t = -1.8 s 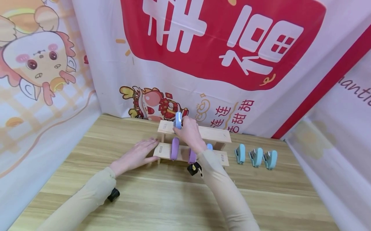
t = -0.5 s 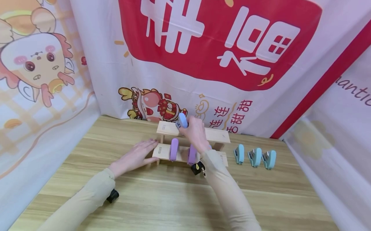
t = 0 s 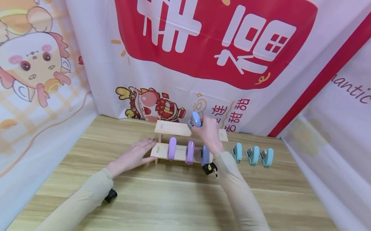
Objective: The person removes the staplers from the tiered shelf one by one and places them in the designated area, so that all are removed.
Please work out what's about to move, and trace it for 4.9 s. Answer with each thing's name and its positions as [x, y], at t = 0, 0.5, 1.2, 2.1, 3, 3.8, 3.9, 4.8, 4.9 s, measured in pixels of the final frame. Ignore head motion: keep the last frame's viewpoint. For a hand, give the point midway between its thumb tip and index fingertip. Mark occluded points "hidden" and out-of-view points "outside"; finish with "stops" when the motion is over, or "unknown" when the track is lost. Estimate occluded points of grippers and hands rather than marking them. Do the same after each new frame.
blue stapler: [195, 120] [213, 121] [238, 127] [267, 136] [285, 144] [286, 152] [285, 152] [280, 156] [280, 156]
right hand: [193, 126] [210, 127] [234, 132] [263, 141] [280, 151] [281, 159] [280, 159] [277, 162] [277, 163]

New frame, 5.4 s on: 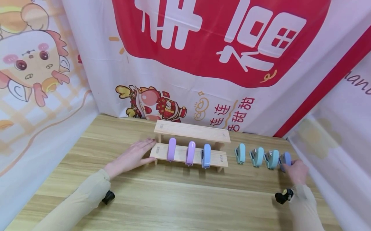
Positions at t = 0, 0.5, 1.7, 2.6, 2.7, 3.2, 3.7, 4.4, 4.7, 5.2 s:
blue stapler: [206, 156] [206, 156] [206, 156] [206, 156] [206, 156] [206, 156] [206, 154] [207, 154] [208, 155] [217, 156]
right hand: [283, 165] [291, 161] [259, 157] [219, 158] [216, 157] [205, 157] [201, 156] [204, 156] [206, 158] [215, 158]

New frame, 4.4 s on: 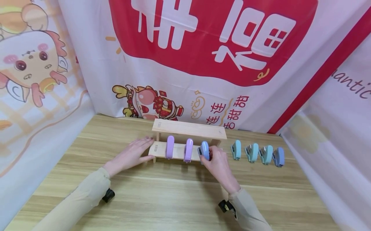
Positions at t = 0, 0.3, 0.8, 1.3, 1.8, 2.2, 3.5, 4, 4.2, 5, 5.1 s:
blue stapler: [204, 151] [205, 152] [214, 153] [228, 156] [241, 162] [244, 166] [243, 172] stops
right hand: [201, 153] [204, 155] [212, 155] [226, 160] [238, 165] [242, 169] [242, 175] [241, 176] [241, 175] [239, 162] [236, 160]

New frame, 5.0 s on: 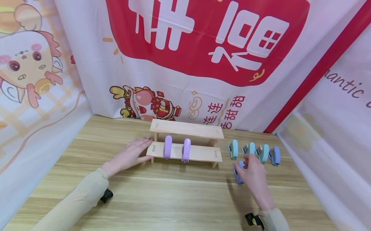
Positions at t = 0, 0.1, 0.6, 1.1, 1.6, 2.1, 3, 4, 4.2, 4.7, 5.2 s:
purple stapler: [186, 150] [186, 150] [186, 150] [186, 150] [186, 150] [186, 149] [187, 148] [196, 146] [201, 146] [214, 148] [227, 150]
right hand: [236, 161] [233, 159] [215, 151] [197, 149] [187, 149] [183, 149] [184, 150] [194, 148] [197, 148] [209, 149] [222, 152]

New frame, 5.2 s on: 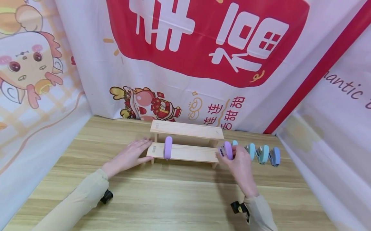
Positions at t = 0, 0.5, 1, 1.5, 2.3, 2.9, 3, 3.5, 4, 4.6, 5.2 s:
purple stapler: [227, 151] [239, 153] [250, 157] [259, 164] [259, 170] [257, 173] stops
right hand: [222, 152] [237, 155] [248, 159] [256, 166] [256, 174] [255, 175] [255, 175] [255, 175] [255, 176] [259, 167] [243, 154]

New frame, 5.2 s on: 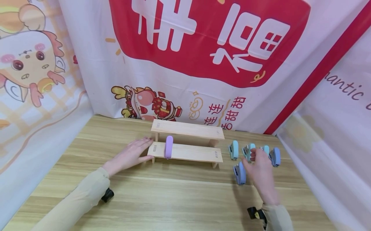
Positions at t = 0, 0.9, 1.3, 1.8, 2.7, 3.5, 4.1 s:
purple stapler: [169, 147] [169, 147] [169, 147] [169, 147] [170, 145] [170, 145] [179, 146]
right hand: [244, 154] [203, 147] [188, 148] [172, 149] [167, 147] [168, 148] [177, 149]

